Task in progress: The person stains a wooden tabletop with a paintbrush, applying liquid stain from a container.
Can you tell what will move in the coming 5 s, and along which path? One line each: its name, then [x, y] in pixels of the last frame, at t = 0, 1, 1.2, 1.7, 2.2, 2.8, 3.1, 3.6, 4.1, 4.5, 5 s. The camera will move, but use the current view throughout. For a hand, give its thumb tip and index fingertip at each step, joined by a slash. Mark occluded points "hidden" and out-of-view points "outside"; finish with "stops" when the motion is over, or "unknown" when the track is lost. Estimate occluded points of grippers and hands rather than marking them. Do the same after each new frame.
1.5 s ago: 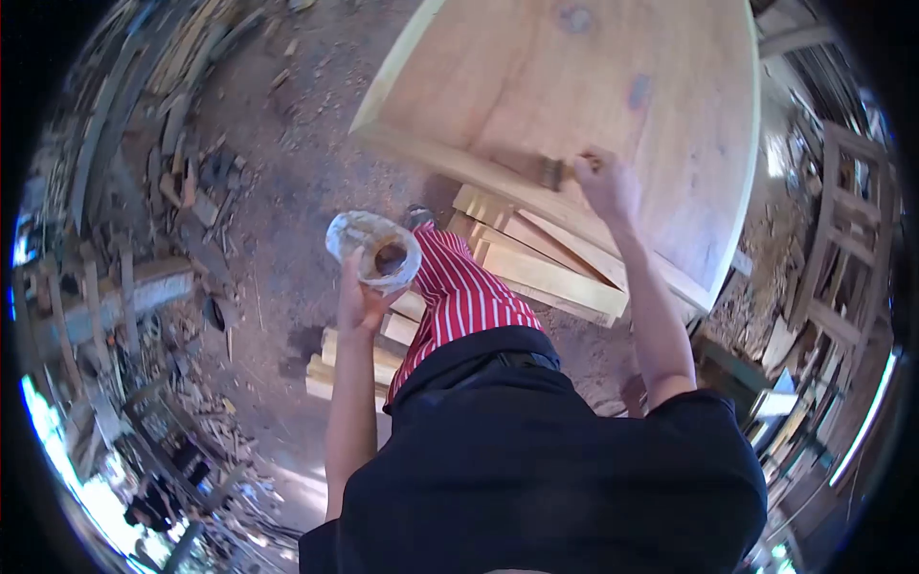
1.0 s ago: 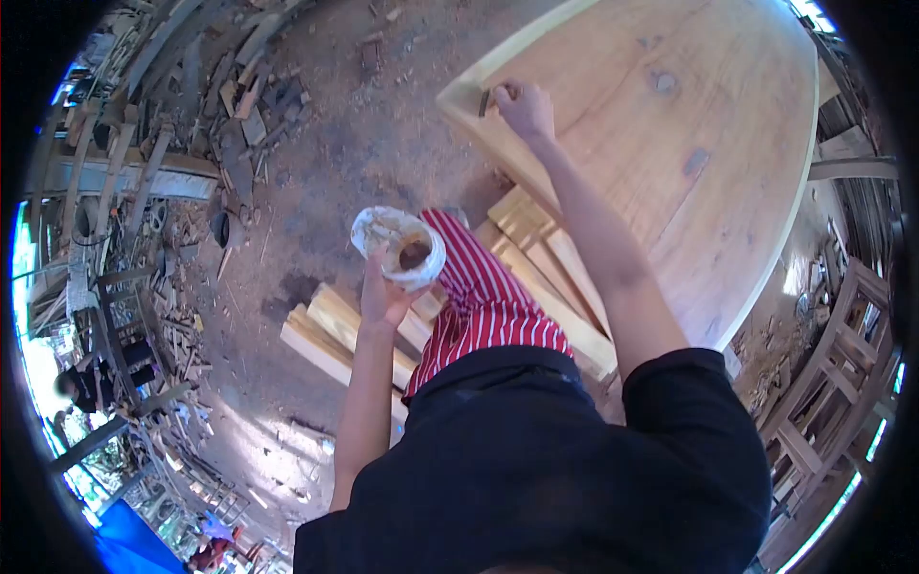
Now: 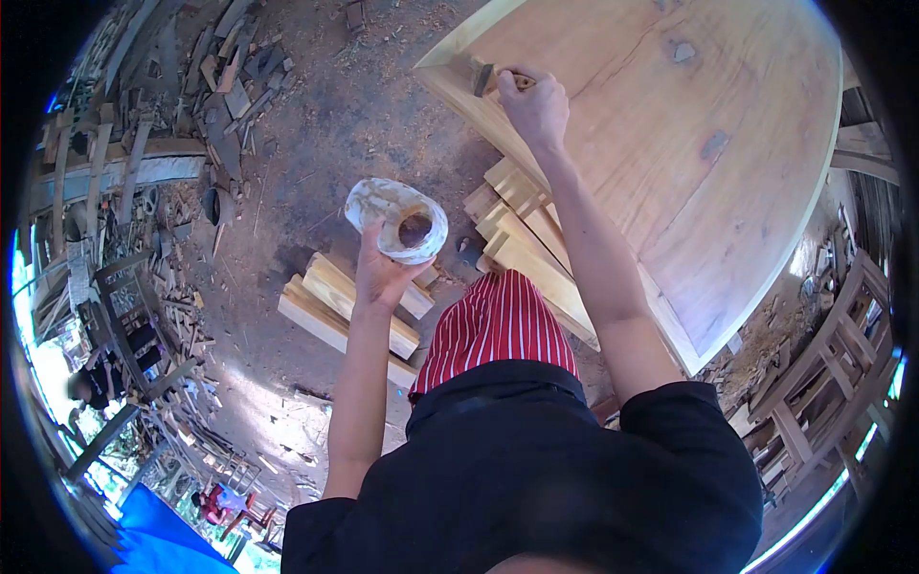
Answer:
white plastic stain container: [396, 220] [527, 305] [531, 326] [573, 329] [610, 355] [627, 387] [656, 381] [733, 306] [754, 284] [769, 274] [745, 271]
wooden-handled paintbrush: [487, 79] [666, 252] [669, 253] [670, 253] [674, 248] [680, 266] [708, 258] [762, 281] [755, 306] [830, 298] [772, 285]
left hand: [375, 220]/[393, 211] [523, 314]/[525, 289] [528, 338]/[521, 308] [577, 345]/[555, 310] [611, 372]/[597, 341] [632, 404]/[612, 376] [663, 399]/[641, 369] [746, 322]/[718, 295] [769, 298]/[741, 269] [777, 284]/[758, 252] [755, 277]/[735, 252]
right hand: [510, 77]/[510, 76] [666, 294]/[671, 280] [665, 297]/[671, 284] [661, 297]/[670, 280] [663, 292]/[672, 274] [675, 300]/[677, 277] [720, 269]/[710, 259] [772, 280]/[762, 278] [760, 313]/[752, 313] [837, 299]/[832, 289] [782, 284]/[774, 279]

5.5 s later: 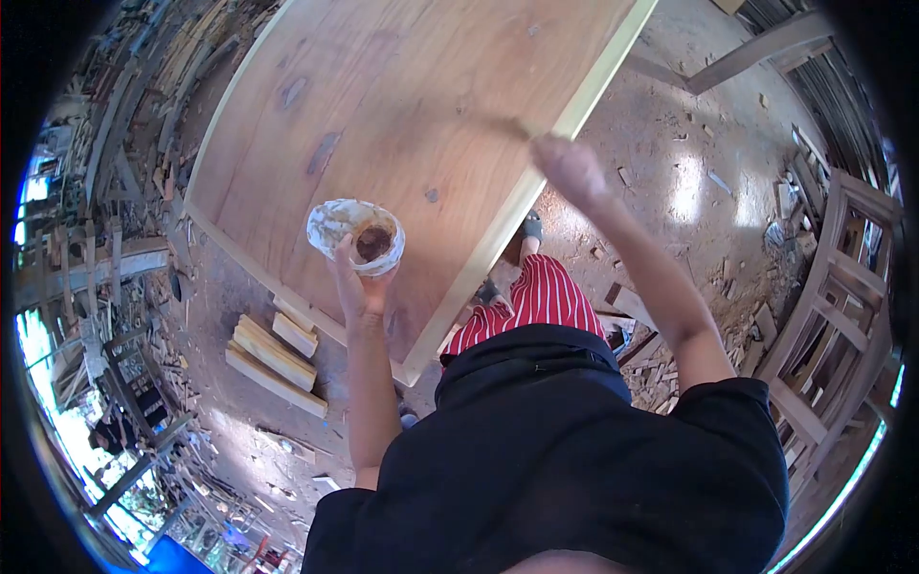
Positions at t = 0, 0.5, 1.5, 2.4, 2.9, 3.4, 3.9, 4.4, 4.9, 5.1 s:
white plastic stain container: [356, 235] [357, 227] [289, 217] [270, 228] [260, 230] [258, 240] [256, 242] [254, 243] [250, 237] [250, 237]
wooden-handled paintbrush: [517, 131] [506, 105] [471, 89] [460, 62] [358, 159] [342, 147] [390, 63] [259, 193] [343, 28] [261, 111]
left hand: [344, 237]/[352, 224] [345, 229]/[351, 223] [272, 220]/[284, 213] [254, 236]/[269, 227] [243, 239]/[257, 232] [244, 251]/[256, 245] unknown
right hand: [538, 158]/[545, 152] [513, 94]/[514, 97] [486, 103]/[493, 104] [470, 73]/[476, 73] [366, 146]/[370, 151] [357, 161]/[358, 161] [394, 48]/[400, 52] [256, 189]/[265, 190] [338, 26]/[347, 24] [269, 114]/[281, 114]

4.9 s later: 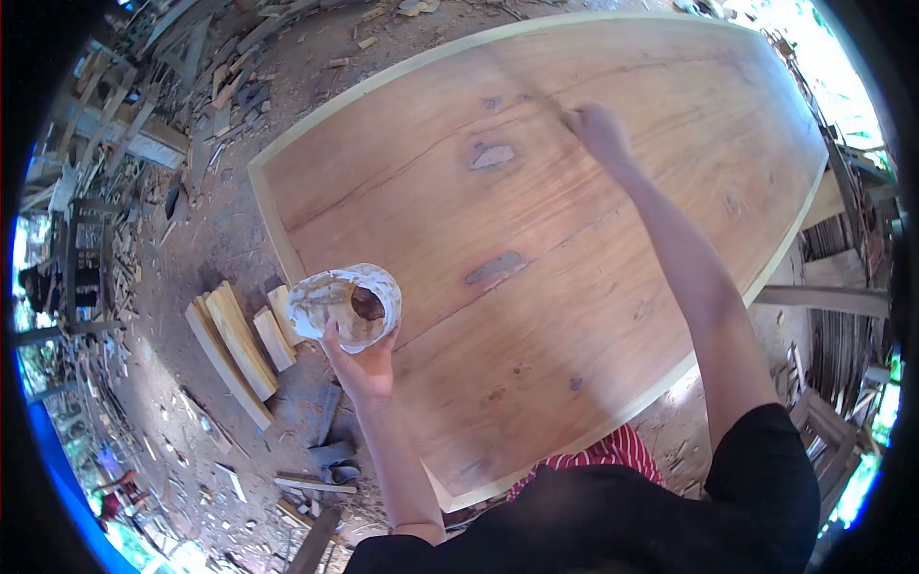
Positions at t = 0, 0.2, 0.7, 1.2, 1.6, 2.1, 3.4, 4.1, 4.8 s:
white plastic stain container: [345, 306] [347, 306] [429, 317] [588, 355] [535, 350] [621, 323] [637, 288] [615, 273] [618, 277]
wooden-handled paintbrush: [569, 119] [432, 142] [583, 192] [615, 372] [626, 408] [691, 344] [749, 266] [723, 248] [702, 229]
left hand: [329, 322]/[335, 300] [332, 323]/[336, 299] [428, 328]/[407, 300] [593, 372]/[550, 323] [546, 360]/[488, 330] [630, 331]/[597, 307] [650, 293]/[618, 272] [625, 279]/[595, 262] [630, 285]/[592, 268]
right hand: [569, 115]/[573, 117] [440, 156]/[452, 164] [611, 184]/[599, 179] [642, 386]/[636, 374] [647, 408]/[640, 401] [693, 368]/[692, 363] [754, 267]/[751, 264] [736, 251]/[731, 248] [715, 233]/[708, 228]

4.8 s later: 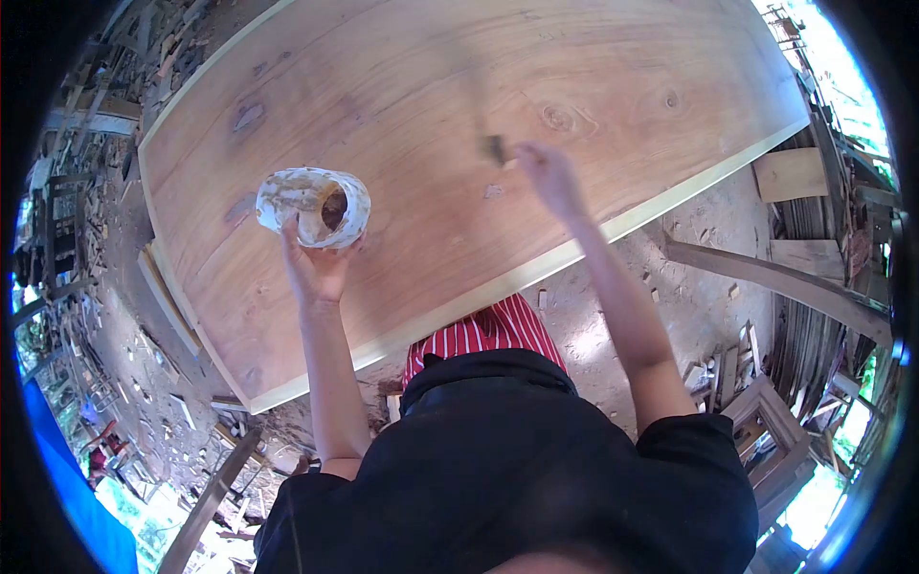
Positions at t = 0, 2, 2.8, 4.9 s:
white plastic stain container: [313, 207] [294, 184] [289, 183] [283, 176]
wooden-handled paintbrush: [500, 149] [363, 164] [357, 112] [396, 2]
left hand: [289, 215]/[306, 200] [274, 191]/[268, 189] [268, 191]/[270, 185] [252, 188]/[272, 177]
right hand: [519, 153]/[516, 149] [369, 157]/[374, 165] [371, 110]/[373, 106] outside

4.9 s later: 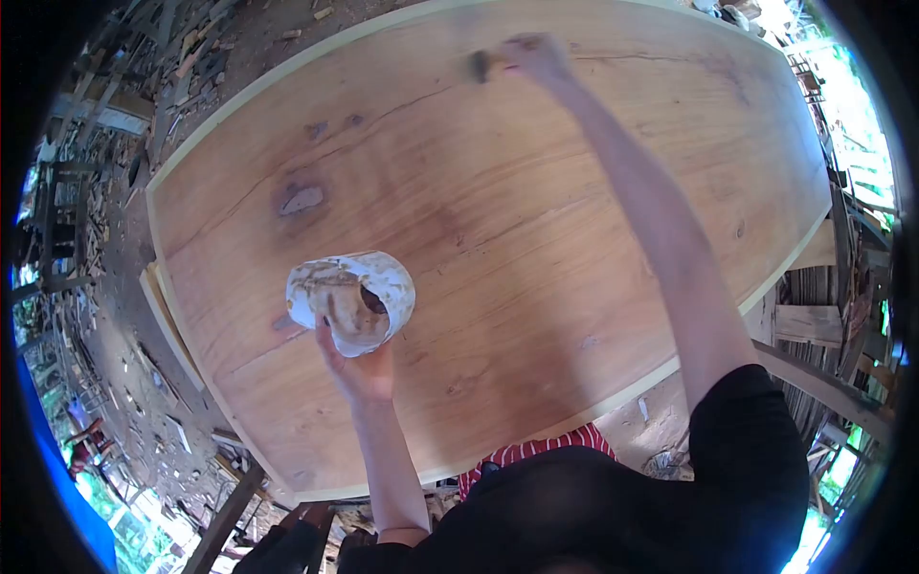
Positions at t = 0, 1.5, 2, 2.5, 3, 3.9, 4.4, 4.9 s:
white plastic stain container: [350, 300] [547, 374] [544, 356] [567, 354] [584, 356] [606, 354] [592, 338] [633, 321]
wooden-handled paintbrush: [484, 65] [609, 427] [604, 415] [694, 344] [703, 331] [675, 341] [724, 307] [711, 362]
left hand: [316, 321]/[331, 290] [549, 388]/[512, 336] [552, 367]/[528, 321] [572, 362]/[558, 329] [590, 364]/[575, 330] [605, 371]/[593, 333] [599, 360]/[581, 320] [641, 342]/[593, 288]
right hand: [489, 56]/[489, 54] [626, 440]/[626, 433] [620, 420]/[618, 412] [686, 362]/[685, 361] [708, 339]/[705, 331] [672, 361]/[673, 349] [722, 322]/[724, 312] [718, 377]/[721, 369]

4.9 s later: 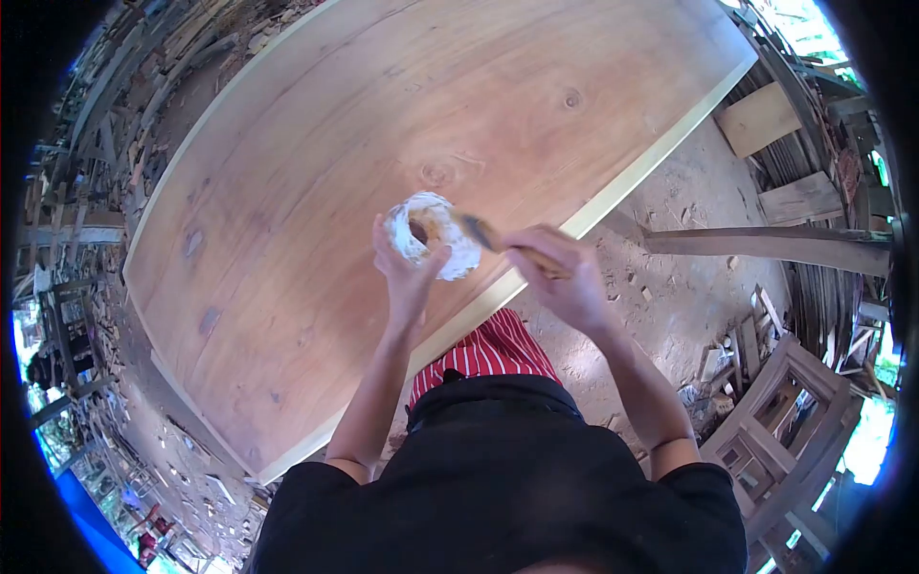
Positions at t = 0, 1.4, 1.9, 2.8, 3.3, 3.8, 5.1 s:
white plastic stain container: [432, 235] [321, 233] [322, 244] [373, 174] [381, 156] [336, 163] [306, 189]
wooden-handled paintbrush: [487, 235] [442, 191] [561, 106] [491, 94] [412, 106] [392, 137] [398, 37]
left hand: [443, 252]/[378, 222] [325, 234]/[295, 232] [326, 242]/[299, 247] [373, 172]/[340, 174] [391, 158]/[336, 162] [341, 159]/[307, 175] [306, 187]/[287, 201]
right hand: [517, 251]/[512, 239] [454, 202]/[452, 195] [554, 107]/[554, 105] [505, 92]/[506, 87] [445, 97]/[440, 96] [408, 130]/[407, 127] [398, 38]/[401, 37]

